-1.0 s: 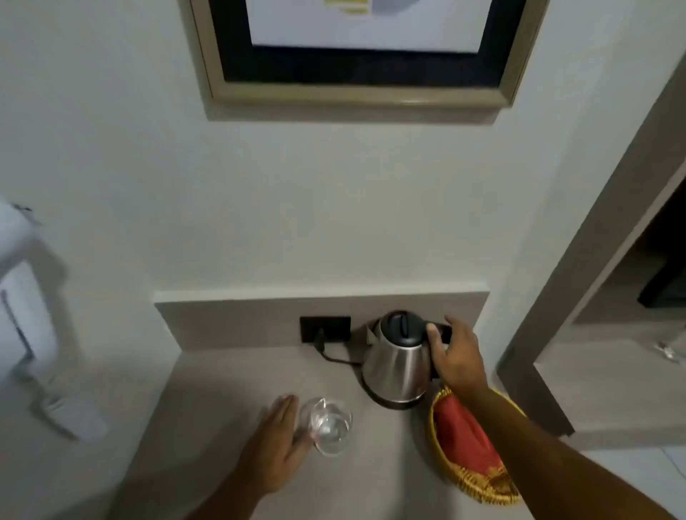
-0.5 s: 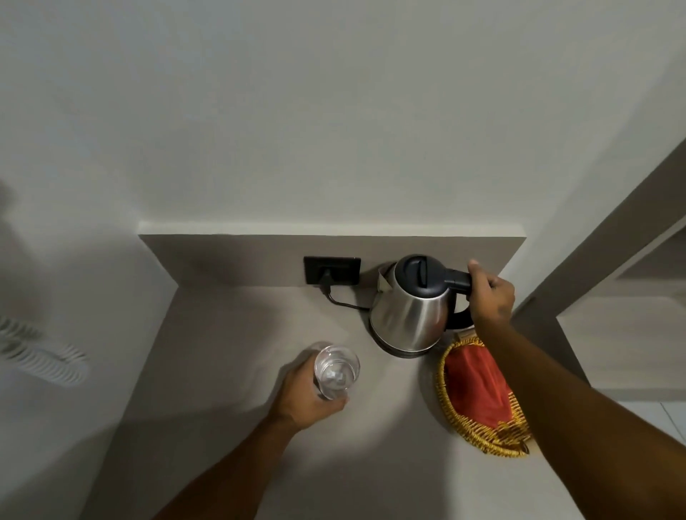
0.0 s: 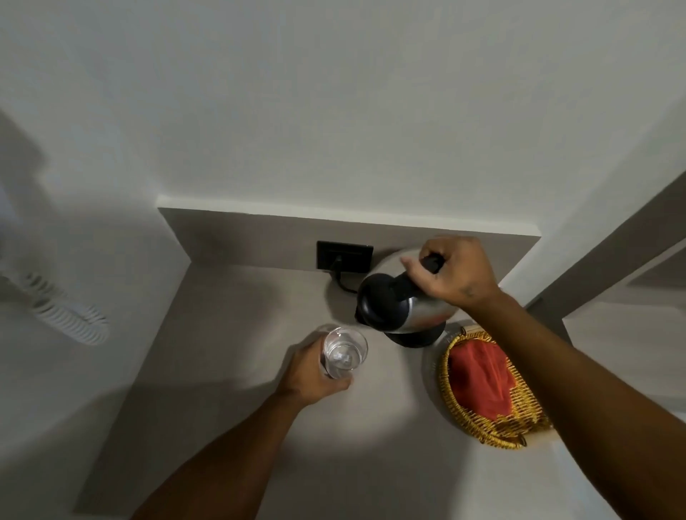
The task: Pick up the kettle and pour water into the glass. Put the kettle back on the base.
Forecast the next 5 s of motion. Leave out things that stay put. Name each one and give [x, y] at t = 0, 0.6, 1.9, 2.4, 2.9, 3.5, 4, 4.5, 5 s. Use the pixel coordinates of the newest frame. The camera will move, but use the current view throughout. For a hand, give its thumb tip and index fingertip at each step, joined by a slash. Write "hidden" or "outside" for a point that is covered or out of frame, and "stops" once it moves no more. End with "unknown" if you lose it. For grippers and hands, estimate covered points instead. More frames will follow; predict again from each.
stainless steel electric kettle: [405, 294] [391, 277] [389, 262] [388, 283] [414, 297] [429, 292] [414, 293] [423, 294] [422, 295]
red cloth: [480, 376] [480, 376] [480, 376] [480, 376] [480, 376] [480, 376] [480, 376] [480, 376] [471, 356]
left hand: [351, 384]/[340, 334] [349, 383]/[336, 346] [355, 383]/[340, 340] [351, 384]/[341, 346] [351, 386]/[341, 335] [351, 383]/[344, 336] [353, 385]/[345, 336] [354, 382]/[343, 333] [342, 385]/[317, 324]
right hand: [405, 256]/[425, 271] [348, 290]/[384, 285] [345, 280]/[384, 271] [360, 281]/[396, 281] [464, 252]/[465, 273] [494, 261]/[484, 278] [468, 250]/[465, 276] [484, 259]/[477, 284] [452, 356]/[474, 342]

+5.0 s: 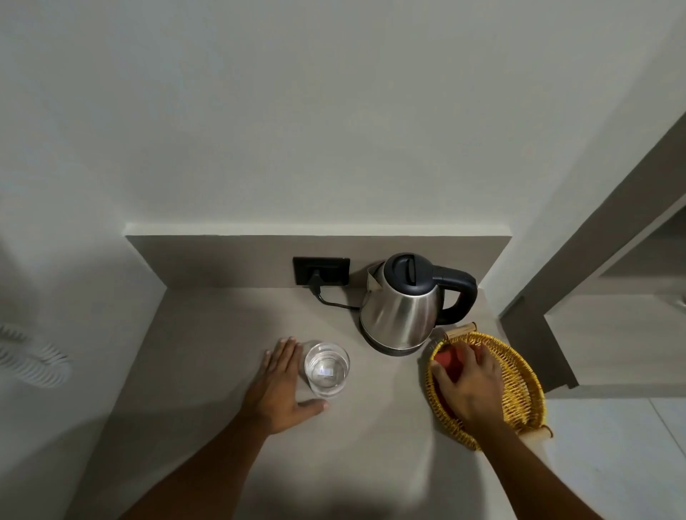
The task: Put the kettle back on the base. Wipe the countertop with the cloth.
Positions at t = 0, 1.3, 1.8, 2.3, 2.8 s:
clear drinking glass: [326, 368] [327, 367] [272, 354] [276, 366] [319, 372]
red cloth: [454, 361] [365, 407] [350, 374] [330, 366] [369, 382]
left hand: [327, 403]/[298, 341] [343, 394]/[326, 349] [296, 380]/[283, 337] [300, 394]/[283, 346] [334, 401]/[314, 354]
right hand: [436, 363]/[458, 346] [344, 435]/[354, 399] [329, 393]/[339, 361] [305, 382]/[316, 355] [351, 393]/[364, 367]

